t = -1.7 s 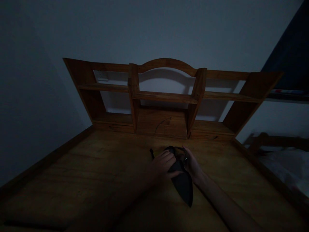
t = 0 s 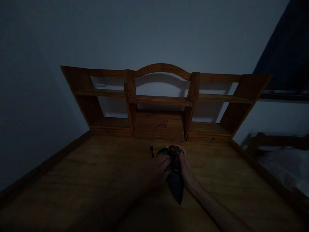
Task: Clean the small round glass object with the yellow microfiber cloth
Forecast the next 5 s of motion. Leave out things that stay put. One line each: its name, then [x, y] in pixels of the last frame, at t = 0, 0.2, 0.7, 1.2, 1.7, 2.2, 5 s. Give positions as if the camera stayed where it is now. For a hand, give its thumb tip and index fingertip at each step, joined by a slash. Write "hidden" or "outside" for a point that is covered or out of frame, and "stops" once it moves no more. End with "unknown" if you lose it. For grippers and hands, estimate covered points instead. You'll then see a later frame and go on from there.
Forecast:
left hand: [168, 171]/[172, 162] [168, 169]/[170, 161] [172, 173]/[170, 161] [174, 173]/[173, 166] [176, 177]/[172, 165] [175, 178]/[169, 166] [177, 176]/[174, 169]
right hand: [180, 153]/[176, 147] [173, 157]/[176, 144] [174, 157]/[173, 146] [179, 151]/[173, 149] [180, 153]/[174, 152] [175, 158]/[173, 151] [184, 152]/[176, 152]

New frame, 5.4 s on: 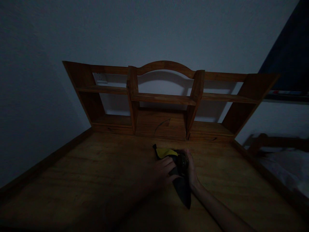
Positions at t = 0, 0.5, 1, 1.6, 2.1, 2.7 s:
left hand: [179, 177]/[176, 170] [175, 171]/[181, 170] [177, 177]/[181, 170] [176, 177]/[181, 170] [176, 177]/[182, 170] [175, 171]/[182, 166]

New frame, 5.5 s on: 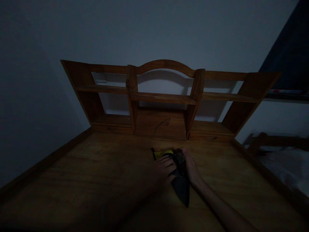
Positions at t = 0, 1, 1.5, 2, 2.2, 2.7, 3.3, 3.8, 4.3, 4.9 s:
left hand: [176, 175]/[176, 171] [176, 174]/[177, 171] [177, 170]/[173, 158] [174, 167]/[175, 159] [178, 171]/[176, 159] [176, 167]/[176, 156] [175, 168]/[178, 162] [175, 169]/[177, 161] [174, 168]/[177, 158] [174, 168]/[176, 158]

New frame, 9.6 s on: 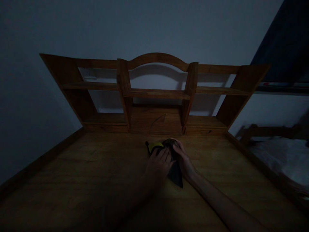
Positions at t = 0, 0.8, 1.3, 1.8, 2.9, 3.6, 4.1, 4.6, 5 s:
small round glass object: [172, 148] [174, 147] [176, 152] [175, 150] [174, 151] [176, 151] [182, 154] stops
left hand: [173, 161]/[173, 153] [174, 159]/[171, 159] [174, 165]/[175, 160] [175, 165]/[173, 160] [174, 162]/[171, 156] [176, 164]/[175, 158] [174, 166]/[179, 157] [173, 166]/[176, 163] [171, 168]/[177, 165]
right hand: [175, 146]/[173, 140] [172, 151]/[176, 139] [181, 141]/[170, 144] [179, 146]/[174, 142] [176, 147]/[174, 142] [181, 145]/[176, 142] [184, 142]/[178, 145] stops

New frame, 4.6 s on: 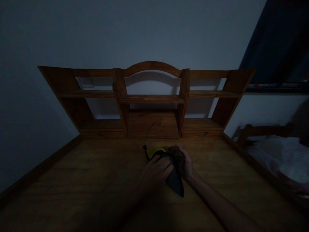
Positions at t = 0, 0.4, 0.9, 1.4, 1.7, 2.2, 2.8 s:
small round glass object: [178, 158] [177, 158] [176, 158] [171, 153] [170, 151] [167, 152] [170, 151]
left hand: [169, 170]/[173, 167] [167, 172]/[173, 168] [170, 172]/[174, 164] [166, 164]/[169, 159] [170, 168]/[171, 156] [160, 157]/[168, 147] [168, 163]/[171, 156]
right hand: [180, 146]/[172, 148] [179, 146]/[172, 148] [178, 146]/[170, 149] [177, 146]/[171, 145] [168, 156]/[169, 142] [164, 163]/[165, 144] [175, 146]/[171, 142]

